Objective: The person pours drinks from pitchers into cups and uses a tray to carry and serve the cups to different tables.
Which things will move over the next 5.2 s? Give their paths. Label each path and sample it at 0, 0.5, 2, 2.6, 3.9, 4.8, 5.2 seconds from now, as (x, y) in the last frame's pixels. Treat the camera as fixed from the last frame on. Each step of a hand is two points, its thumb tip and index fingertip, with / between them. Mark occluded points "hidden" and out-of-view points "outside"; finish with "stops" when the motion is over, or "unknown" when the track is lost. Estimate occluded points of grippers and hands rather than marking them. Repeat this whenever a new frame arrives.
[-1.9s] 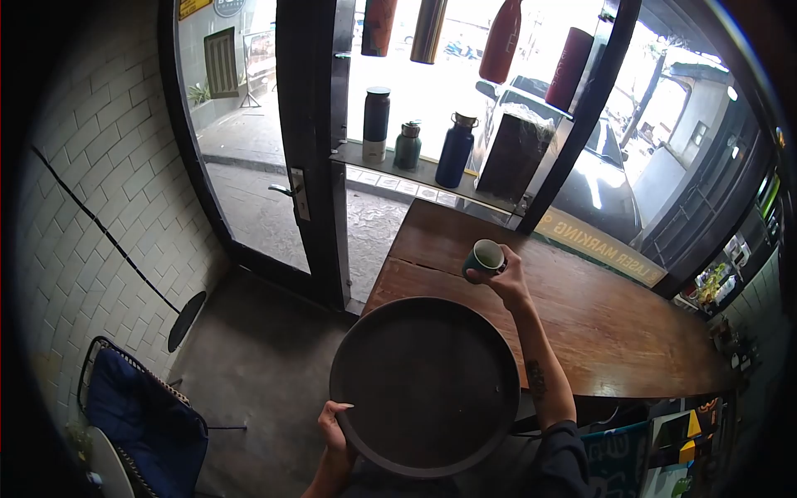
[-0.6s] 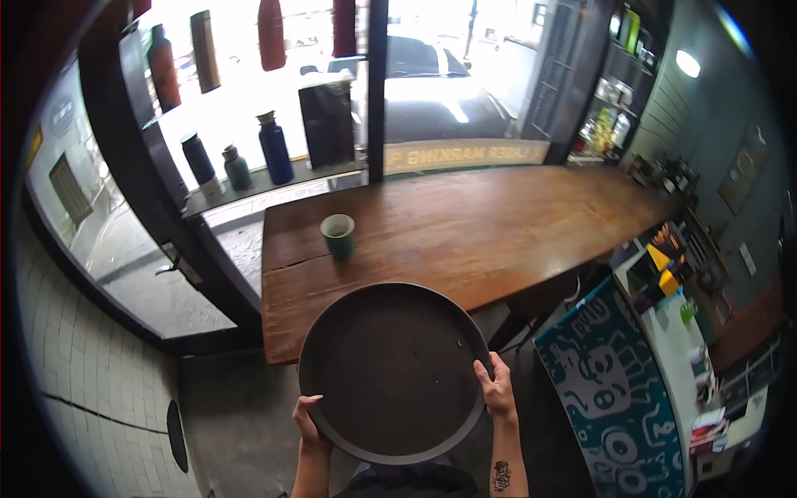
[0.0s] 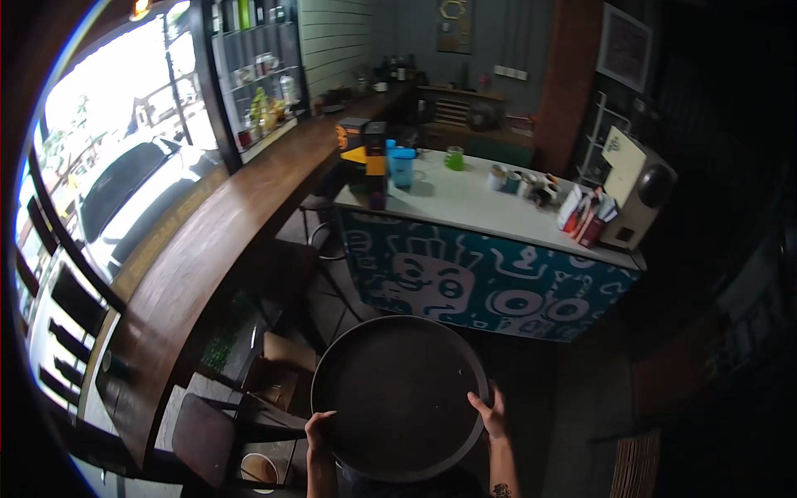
round dark serving tray: (398, 397) (619, 359) (697, 247) (658, 208) (567, 155) (510, 128) (505, 129)
left hand: (317, 413)/(332, 412) (556, 340)/(563, 346) (672, 247)/(675, 250) (640, 220)/(642, 220) (566, 167)/(564, 170) (500, 135)/(496, 138) (497, 135)/(491, 141)
right hand: (470, 395)/(475, 381) (628, 405)/(632, 406) (705, 274)/(706, 275) (665, 220)/(663, 221) (565, 160)/(562, 163) (524, 141)/(524, 142) (523, 145)/(525, 148)

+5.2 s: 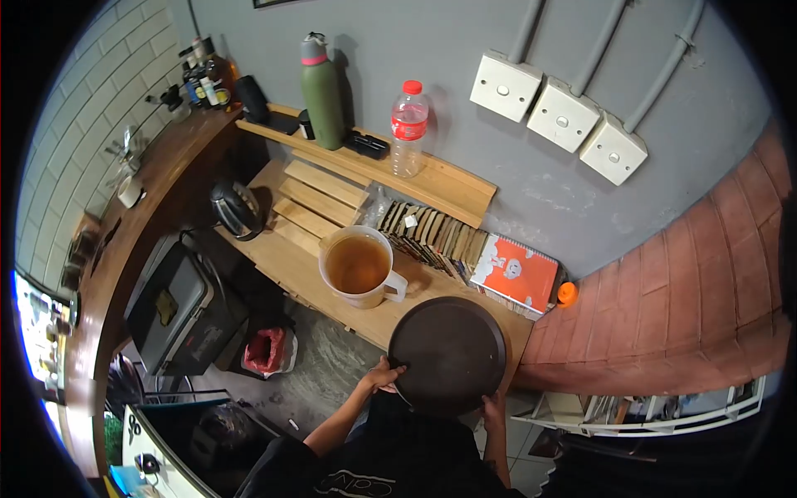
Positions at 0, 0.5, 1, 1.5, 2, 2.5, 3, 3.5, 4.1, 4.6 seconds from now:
left hand: (407, 370)/(393, 366) (393, 361)/(382, 335) (311, 432)/(308, 417) outside outside outside outside outside outside outside
right hand: (483, 395)/(490, 388) (460, 380)/(461, 381) (338, 384)/(337, 384) (261, 479)/(264, 480) outside outside outside outside outside outside

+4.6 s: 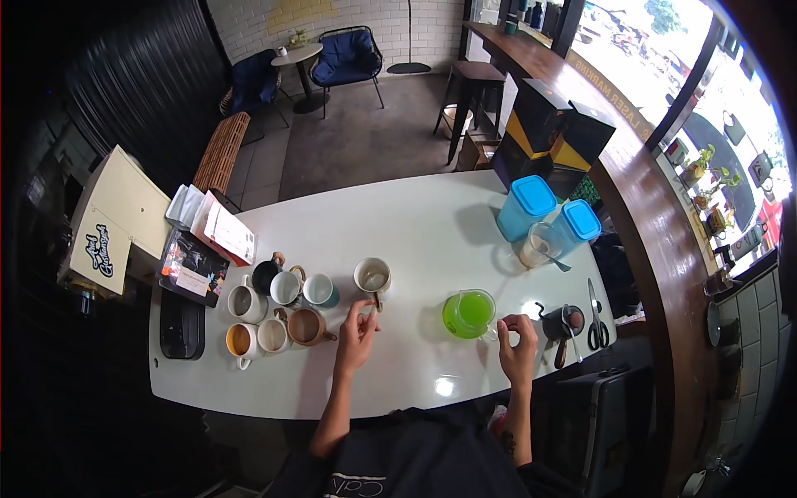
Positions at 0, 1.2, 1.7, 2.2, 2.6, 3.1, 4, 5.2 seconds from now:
tall cream mug: (372, 276) (371, 278) (377, 277) (374, 280) (374, 282) (373, 284) (376, 295) (388, 317)
left hand: (375, 315)/(373, 307) (308, 342)/(289, 321) (315, 332)/(288, 304) (315, 335)/(292, 305) (308, 322)/(281, 297) (324, 308)/(317, 265) (328, 298)/(320, 259) (403, 333)/(391, 295)
right hand: (501, 322)/(506, 323) (367, 314)/(374, 308) (375, 303)/(382, 304) (377, 305)/(381, 302) (377, 306)/(380, 307) (379, 309)/(381, 309) (390, 330)/(395, 322) (498, 331)/(495, 331)

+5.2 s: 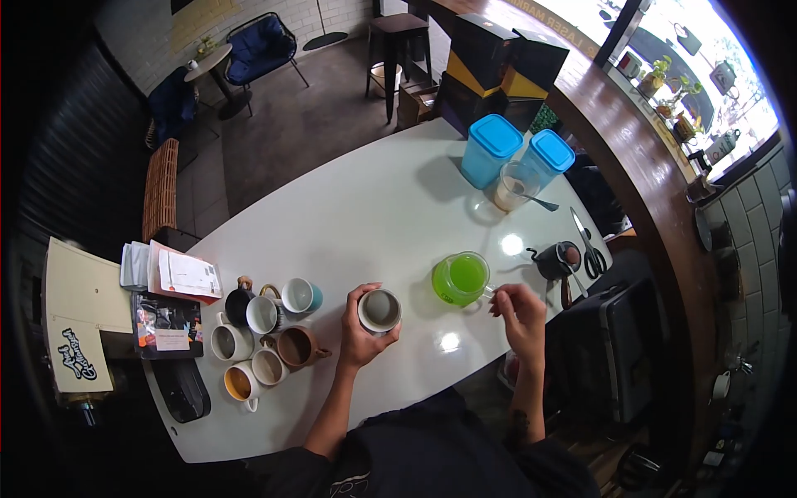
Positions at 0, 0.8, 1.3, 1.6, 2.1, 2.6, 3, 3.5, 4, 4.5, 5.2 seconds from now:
tall cream mug: (379, 311) (388, 325) (385, 320) (385, 321) (384, 320) (383, 318) (384, 317) (379, 311) (380, 312) (419, 378) outside
left hand: (400, 324)/(374, 288) (407, 338)/(384, 304) (407, 334)/(381, 300) (407, 334)/(382, 300) (405, 332)/(379, 299) (406, 330)/(378, 296) (405, 330)/(377, 295) (403, 324)/(374, 288) (394, 337)/(371, 291) (435, 403)/(423, 363) outside
right hand: (500, 294)/(497, 294) (549, 197)/(545, 193) (559, 205)/(559, 196) (557, 200)/(556, 192) (549, 190)/(550, 192) (539, 188)/(541, 192) (543, 194)/(547, 193) (552, 229)/(559, 215) (554, 315)/(544, 313) (568, 435)/(562, 432) outside

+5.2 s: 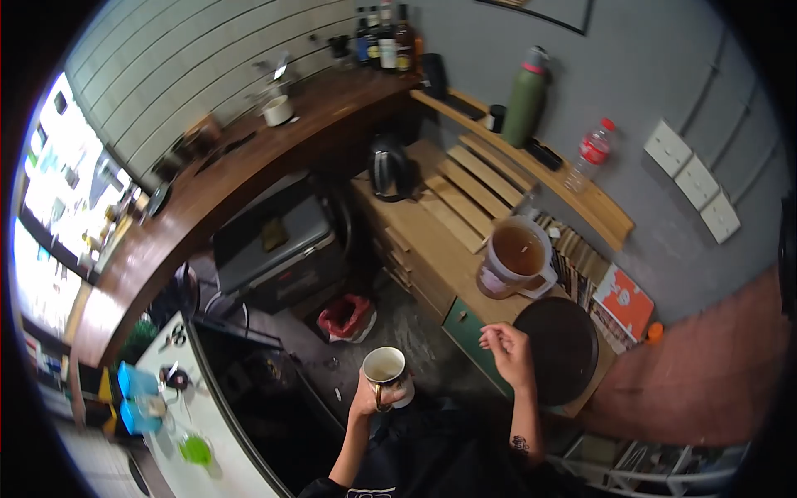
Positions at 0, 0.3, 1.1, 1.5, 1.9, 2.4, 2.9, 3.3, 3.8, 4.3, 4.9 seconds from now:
tall cream mug: (386, 371) (400, 310) (471, 228) (479, 222) (469, 218) (459, 219) (453, 218) stops
large plastic pitcher of tea: (513, 258) (513, 258) (513, 275) (507, 275) (502, 263) (498, 252) (493, 243) (489, 238) (487, 233) stops
left hand: (405, 395)/(404, 369) (415, 335)/(412, 310) (471, 241)/(477, 215) (477, 236)/(484, 209) (469, 230)/(473, 203) (463, 230)/(465, 205) (457, 230)/(458, 205) stops
right hand: (488, 331)/(482, 332) (541, 313)/(535, 314) (549, 274)/(545, 286) (548, 272)/(543, 287) (544, 254)/(539, 270) (537, 245)/(537, 260) (534, 234)/(532, 251) (528, 232)/(526, 249) stops

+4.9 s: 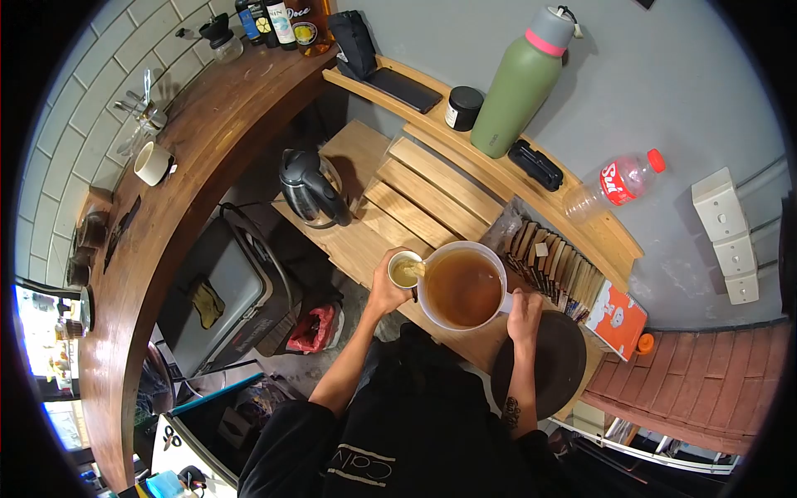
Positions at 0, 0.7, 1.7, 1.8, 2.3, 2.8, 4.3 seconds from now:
round dark serving tray: (540, 365) (540, 365) (540, 365) (540, 365) (540, 365) (540, 368) outside
tall cream mug: (406, 270) (422, 276) (450, 384) (470, 393) (546, 383) (557, 375) outside
large plastic pitcher of tea: (462, 286) (491, 299) (502, 307) (502, 307) (502, 307) (502, 307) hidden
left hand: (422, 286)/(411, 251) (444, 293)/(429, 260) (460, 411)/(469, 376) (478, 422)/(491, 388) (550, 406)/(558, 375) (558, 393)/(567, 365) (575, 489)/(578, 480)
right hand: (516, 289)/(515, 309) (542, 303)/(532, 316) (530, 391)/(531, 387) (529, 407)/(530, 404) (541, 416)/(544, 415) (554, 403)/(562, 403) outside

